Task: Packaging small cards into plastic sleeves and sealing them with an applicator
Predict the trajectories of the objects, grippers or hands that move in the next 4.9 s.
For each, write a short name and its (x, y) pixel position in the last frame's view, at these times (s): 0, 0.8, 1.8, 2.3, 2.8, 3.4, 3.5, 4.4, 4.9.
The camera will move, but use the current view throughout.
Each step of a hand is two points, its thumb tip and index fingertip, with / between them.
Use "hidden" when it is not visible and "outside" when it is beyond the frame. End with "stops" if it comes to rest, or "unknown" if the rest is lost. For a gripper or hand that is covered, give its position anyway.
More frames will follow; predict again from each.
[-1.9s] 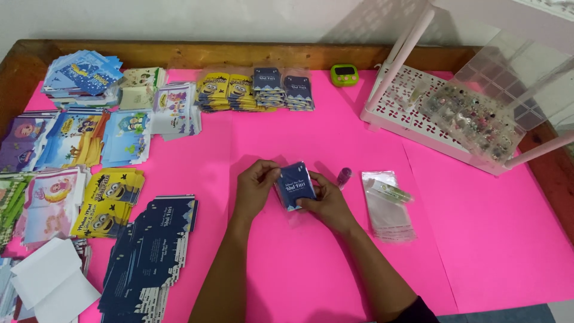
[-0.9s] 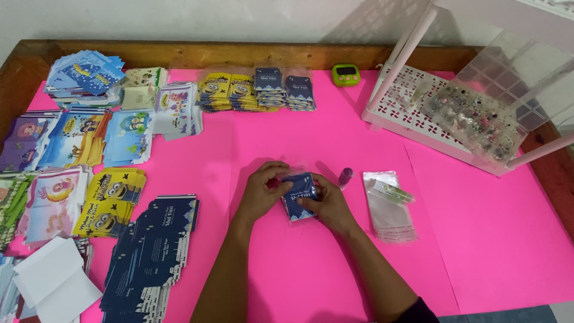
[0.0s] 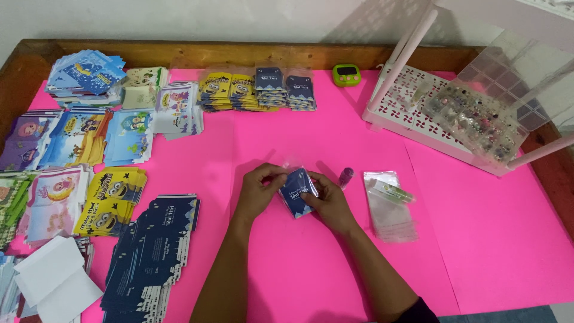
navy card in clear sleeve: (299, 193) (300, 193) (283, 179) (293, 131) (314, 84) (301, 85) stops
navy card with white inside: (168, 238) (168, 238) (168, 238) (168, 238) (168, 238) (168, 238) (168, 238) (165, 232) (192, 190)
left hand: (286, 179)/(288, 173) (288, 180)/(289, 171) (255, 158)/(242, 142) (247, 156)/(243, 143) (245, 153)/(247, 143) (244, 153)/(248, 144) (244, 153)/(249, 144) (260, 164)/(265, 156) (232, 178)/(233, 159)
right hand: (298, 196)/(302, 172) (299, 195)/(302, 173) (304, 193)/(303, 182) (307, 153)/(307, 150) (323, 101)/(329, 92) (321, 96)/(328, 89) (320, 95)/(327, 88) (184, 216)/(188, 188) (204, 185)/(209, 152)

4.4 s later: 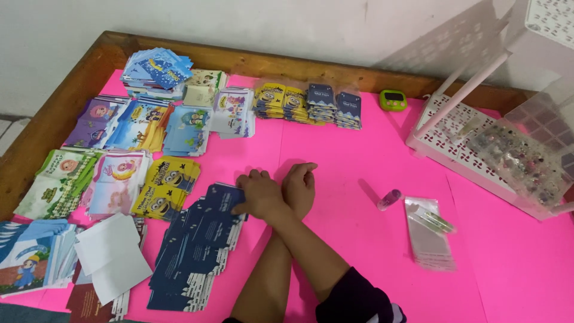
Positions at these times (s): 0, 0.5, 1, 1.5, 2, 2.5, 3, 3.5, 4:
navy card with white inside: (216, 224) (255, 189) (331, 169) (330, 187) (338, 188) (340, 189) (343, 196) stops
purple glue stick: (389, 199) (389, 199) (389, 199) (389, 199) (396, 197) (369, 203) (375, 205) (368, 203) (364, 204)
left hand: (310, 174)/(316, 166) (281, 183)/(285, 165) (292, 159)/(294, 156) (315, 182)/(311, 163) (330, 208)/(337, 193) (341, 206)/(343, 188) (337, 214)/(342, 187) stops
right hand: (235, 212)/(240, 186) (264, 186)/(271, 155) (342, 179)/(356, 175) (339, 223)/(340, 212) (385, 206)/(411, 177) (368, 212)/(366, 198) (369, 209)/(387, 193) (362, 209)/(380, 183) (357, 210)/(362, 191)

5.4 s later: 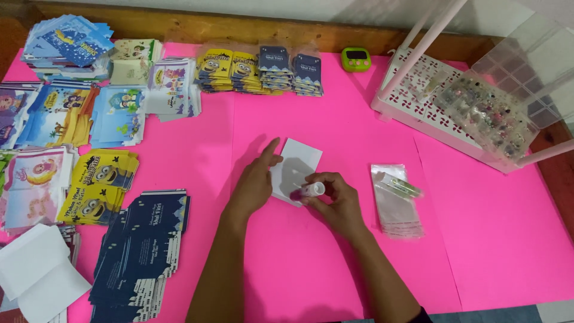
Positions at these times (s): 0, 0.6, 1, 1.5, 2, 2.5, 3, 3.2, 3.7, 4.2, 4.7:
purple glue stick: (309, 191) (284, 183) (287, 191) (306, 199) (332, 185) (353, 173) stops
left hand: (268, 178)/(277, 141) (265, 178)/(271, 132) (264, 177)/(272, 134) (264, 174)/(272, 135) (277, 180)/(277, 141) (292, 212)/(299, 169) (289, 212)/(295, 171) (289, 209)/(295, 172) (290, 208)/(296, 173) (293, 204)/(296, 172) (291, 196)/(295, 169)
right hand: (302, 201)/(314, 183) (281, 192)/(285, 175) (284, 201)/(280, 182) (305, 209)/(298, 192) (333, 199)/(327, 180) (344, 187)/(351, 169) (321, 215)/(320, 212) (316, 207)/(314, 202) (312, 195)/(309, 189) (307, 194)/(311, 190) (305, 193)/(310, 188)

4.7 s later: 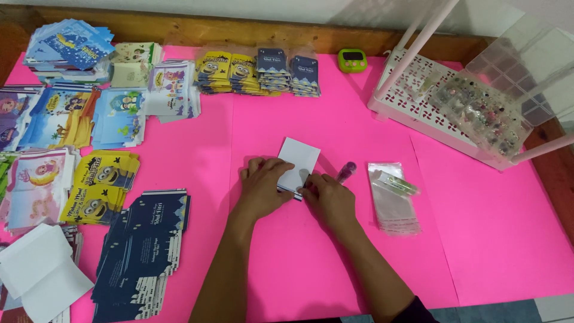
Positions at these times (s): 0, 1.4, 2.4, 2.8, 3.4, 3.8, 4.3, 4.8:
navy card with white inside: (296, 168) (292, 168) (294, 168) (295, 167) (284, 183) (283, 196) stops
left hand: (290, 195)/(294, 168) (262, 183)/(268, 156) (276, 164)/(265, 150) (278, 164)/(274, 151) (276, 160)/(275, 154) (277, 158)/(280, 167) (288, 189)/(289, 178) (289, 182)/(289, 178)
right hand: (304, 191)/(309, 187) (290, 210)/(306, 186) (288, 221)/(306, 186) (287, 226)/(298, 190) (295, 212)/(298, 193) (298, 210)/(300, 199) (300, 208)/(305, 199) (300, 208)/(302, 205)

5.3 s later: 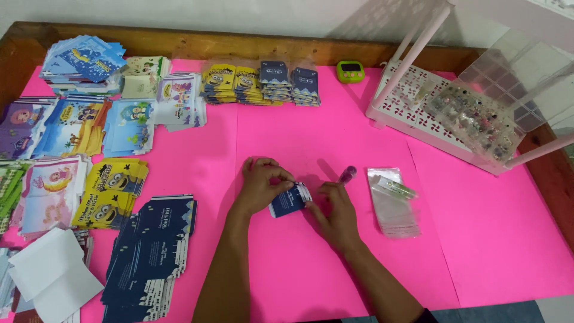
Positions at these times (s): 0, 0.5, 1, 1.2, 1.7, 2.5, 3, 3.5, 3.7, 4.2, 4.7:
navy card with white inside: (290, 199) (304, 183) (296, 185) (300, 190) (299, 182) (295, 180) stops
left hand: (292, 184)/(291, 180) (281, 169)/(283, 157) (288, 184)/(276, 144) (291, 190)/(283, 150) (288, 178)/(284, 158) stops
right hand: (307, 203)/(317, 193) (323, 199)/(321, 199) (329, 196)/(322, 186) (316, 196)/(311, 192) (314, 198)/(319, 192) (377, 176)/(381, 171) (393, 176)/(403, 160) (392, 229)/(391, 219) (393, 224)/(391, 219) (400, 221)/(396, 218) (404, 226)/(401, 223)

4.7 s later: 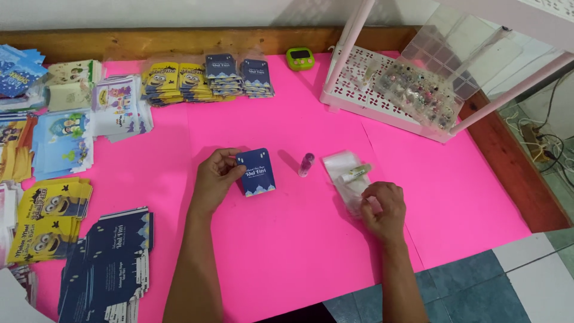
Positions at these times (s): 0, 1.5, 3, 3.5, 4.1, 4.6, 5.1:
navy card with white inside: (256, 172) (253, 177) (245, 184) (236, 157) (254, 190) (253, 186) (255, 163)
clear plastic sleeve: (353, 187) (265, 178) (256, 206) (265, 204) (272, 202) (269, 202) (268, 210)
left hand: (246, 168)/(240, 152) (230, 154)/(247, 163) (239, 165)/(240, 171) (227, 162)/(227, 151) (255, 179)/(256, 179) (249, 173)/(251, 178) (242, 173)/(240, 162)
right hand: (367, 201)/(364, 198) (281, 189)/(287, 188) (262, 181)/(262, 178) (268, 191)/(262, 190) (270, 178)/(266, 186) (267, 192)/(264, 185) (265, 199)/(265, 195)

